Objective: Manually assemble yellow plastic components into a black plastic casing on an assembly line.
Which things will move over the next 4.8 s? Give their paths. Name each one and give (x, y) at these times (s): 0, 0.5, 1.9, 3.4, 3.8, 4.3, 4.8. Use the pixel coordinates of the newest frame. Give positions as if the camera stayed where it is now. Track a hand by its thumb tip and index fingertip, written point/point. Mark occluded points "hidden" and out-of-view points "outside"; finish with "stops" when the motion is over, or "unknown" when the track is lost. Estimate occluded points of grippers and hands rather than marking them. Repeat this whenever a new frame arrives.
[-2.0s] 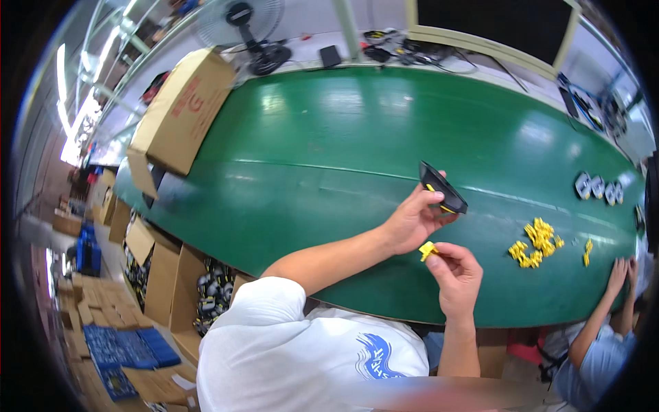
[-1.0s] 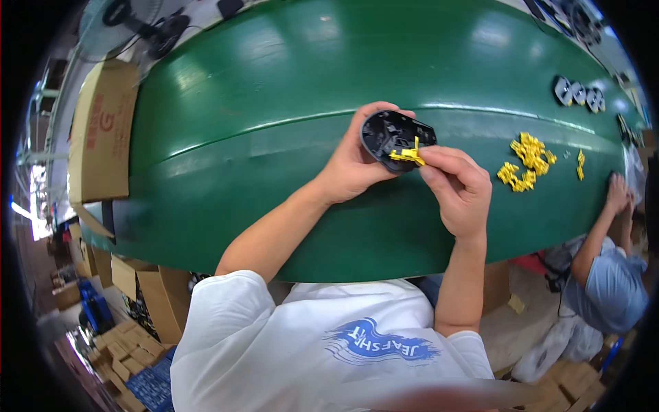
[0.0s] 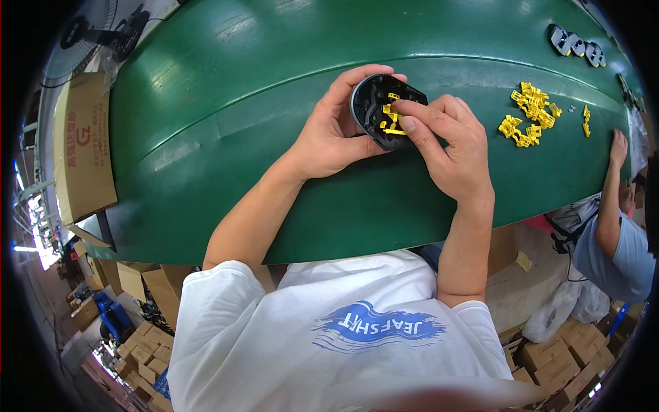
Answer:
black and grey mouse casing: (558, 40) (558, 40) hidden (436, 55) (413, 154) (404, 180) (414, 203)
yellow plastic clip: hidden hidden hidden (514, 164) (479, 178) (437, 198) (424, 196)
left hand: (392, 151)/(387, 67) (385, 146)/(379, 65) (126, 254)/(119, 257) (441, 65)/(434, 27) (406, 189)/(412, 108) (404, 224)/(418, 132) (409, 232)/(432, 168)
right hand: (405, 124)/(401, 108) (401, 126)/(394, 107) (512, 155)/(515, 142) (511, 175)/(517, 171) (481, 181)/(485, 176) (440, 206)/(449, 188) (431, 211)/(434, 201)

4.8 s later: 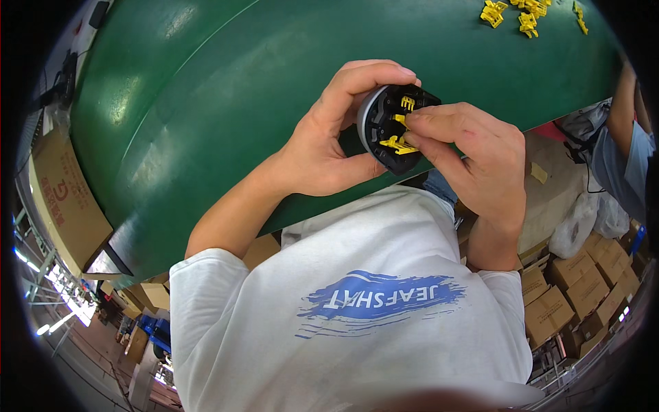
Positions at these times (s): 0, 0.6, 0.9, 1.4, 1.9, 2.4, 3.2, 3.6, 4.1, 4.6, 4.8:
black and grey mouse casing: (396, 126) (390, 122) (386, 127) (383, 114) (120, 257) hidden hidden hidden hidden hidden hidden
black and grey mouse casing: hidden hidden hidden hidden hidden hidden hidden hidden outside (402, 145) (401, 137)
yellow plastic clip: hidden hidden hidden hidden (495, 15) (508, 38) (487, 46) (495, 35) (506, 42) (412, 130) (406, 123)
left hand: (399, 163)/(403, 73) (395, 167)/(391, 65) (396, 175)/(393, 73) (390, 161)/(371, 43) (121, 257)/(114, 261) (218, 305)/(222, 297) unknown
right hand: (419, 130)/(419, 116) (419, 139)/(416, 112) (419, 145)/(411, 115) (422, 139)/(412, 109) (496, 24)/(501, 5) (503, 37)/(497, 21) (495, 62)/(497, 51) (493, 58)/(497, 50) (507, 68)/(513, 55) (432, 157)/(432, 142) (428, 150)/(425, 134)

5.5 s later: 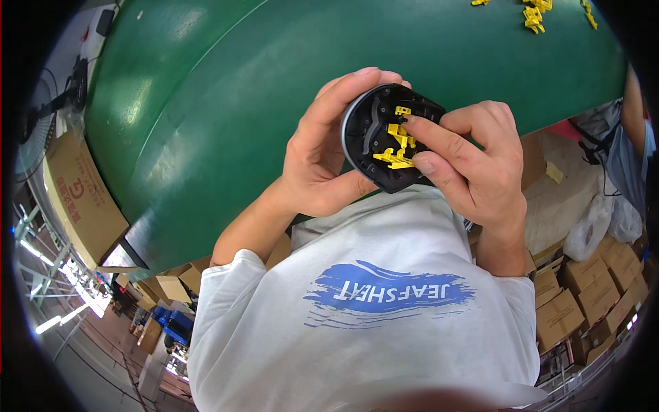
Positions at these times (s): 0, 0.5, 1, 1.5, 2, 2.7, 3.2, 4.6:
black and grey mouse casing: (390, 137) (365, 121) (153, 283) hidden hidden hidden hidden hidden
yellow plastic clip: (401, 130) (373, 118) hidden hidden hidden hidden hidden hidden
black and grey mouse casing: hidden hidden hidden hidden hidden hidden outside (397, 100)
yellow plastic clip: (480, 2) (480, 2) outside (518, 21) (470, 30) (476, 25) (480, 21) (418, 93)
left hand: (397, 184)/(373, 65) (366, 162)/(312, 50) (149, 284)/(145, 290) (210, 306)/(215, 311) (112, 93)/(83, 98) unknown
right hand: (416, 156)/(413, 128) (409, 143)/(401, 115) outside (507, 21)/(498, 8) (485, 38)/(475, 15) (491, 35)/(490, 23) (501, 37)/(495, 20) (440, 120)/(436, 91)

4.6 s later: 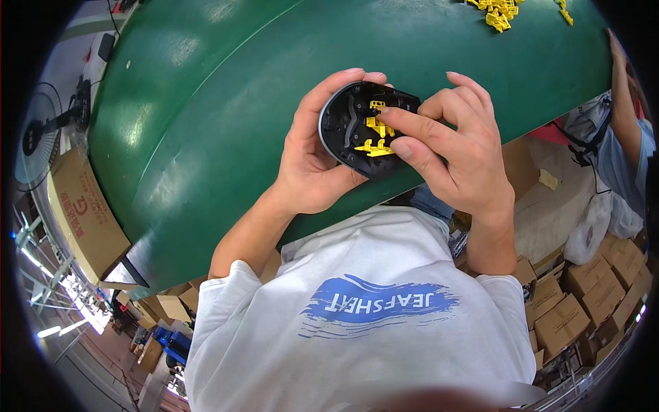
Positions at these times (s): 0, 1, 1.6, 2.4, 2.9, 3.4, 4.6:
black and grey mouse casing: (366, 128) (161, 297) (191, 326) hidden hidden hidden hidden
yellow plastic clip: (378, 122) (166, 297) hidden hidden hidden hidden hidden
black and grey mouse casing: hidden hidden hidden hidden hidden outside (303, 143)
yellow plastic clip: hidden (503, 26) (511, 48) (507, 68) (519, 49) (518, 45) (369, 119)
yellow plastic clip: hidden (482, 22) (484, 68) stops
left hand: (383, 172)/(356, 69) (160, 307)/(155, 284) (188, 320)/(193, 326) unknown
right hand: (397, 146)/(391, 118) (499, 36)/(503, 19) (505, 49)/(503, 35) (490, 56)/(504, 60) (508, 56)/(523, 42) (517, 58)/(519, 43) (381, 146)/(376, 130)

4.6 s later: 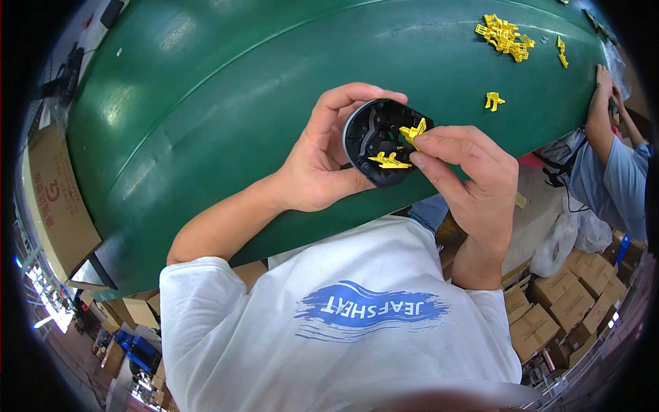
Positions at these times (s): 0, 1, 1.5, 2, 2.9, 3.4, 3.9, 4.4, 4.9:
black and grey mouse casing: (384, 142) (389, 151) (394, 165) (392, 148) (399, 158) (398, 158) (399, 159) (396, 146) (99, 206)
yellow plastic clip: (413, 131) (406, 148) (405, 159) (405, 151) (402, 148) (396, 148) (397, 151) (389, 134) (108, 201)
left hand: (383, 184)/(371, 79) (388, 191)/(398, 98) (390, 195)/(412, 122) (393, 185)/(404, 103) (389, 194)/(403, 109) (390, 194)/(395, 105) (388, 197)/(396, 110) (379, 178)/(369, 84) (98, 220)/(96, 191)
right hand: (418, 156)/(422, 141) (421, 167)/(417, 159) (419, 178)/(413, 170) (412, 164)/(418, 152) (416, 165)/(418, 158) (410, 169)/(407, 154) (418, 170)/(411, 148) (425, 156)/(423, 133) (484, 95)/(483, 84)

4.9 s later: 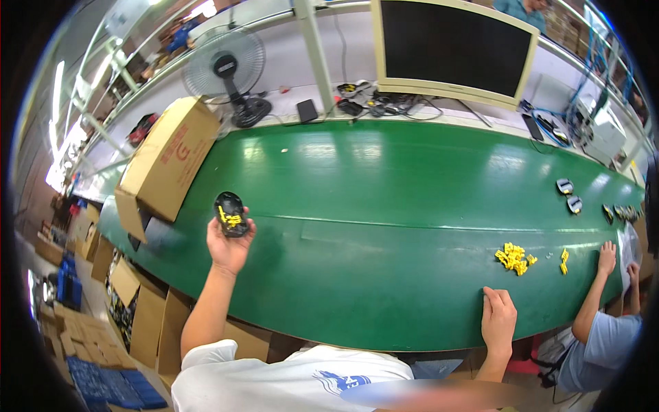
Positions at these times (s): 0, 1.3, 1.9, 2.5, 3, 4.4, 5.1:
black and grey mouse casing: (232, 214) (189, 340) hidden hidden hidden hidden hidden
black and grey mouse casing: (564, 186) (564, 186) (564, 186) (568, 183) (529, 185) (414, 237) (410, 234)
yellow plastic clip: hidden (449, 257) (439, 257) (449, 248) (457, 242) (425, 234) (415, 238)
left hand: (217, 217)/(234, 205) (183, 339)/(182, 348) (360, 164)/(351, 137) (564, 187)/(565, 166) (484, 189)/(488, 164) (412, 266)/(416, 215) (412, 262)/(413, 212)
right hand: (486, 296)/(488, 289) (446, 260)/(446, 250) (436, 262)/(435, 255) (429, 261)/(429, 234) (453, 246)/(455, 240) (422, 253)/(429, 240) (422, 254)/(421, 239)

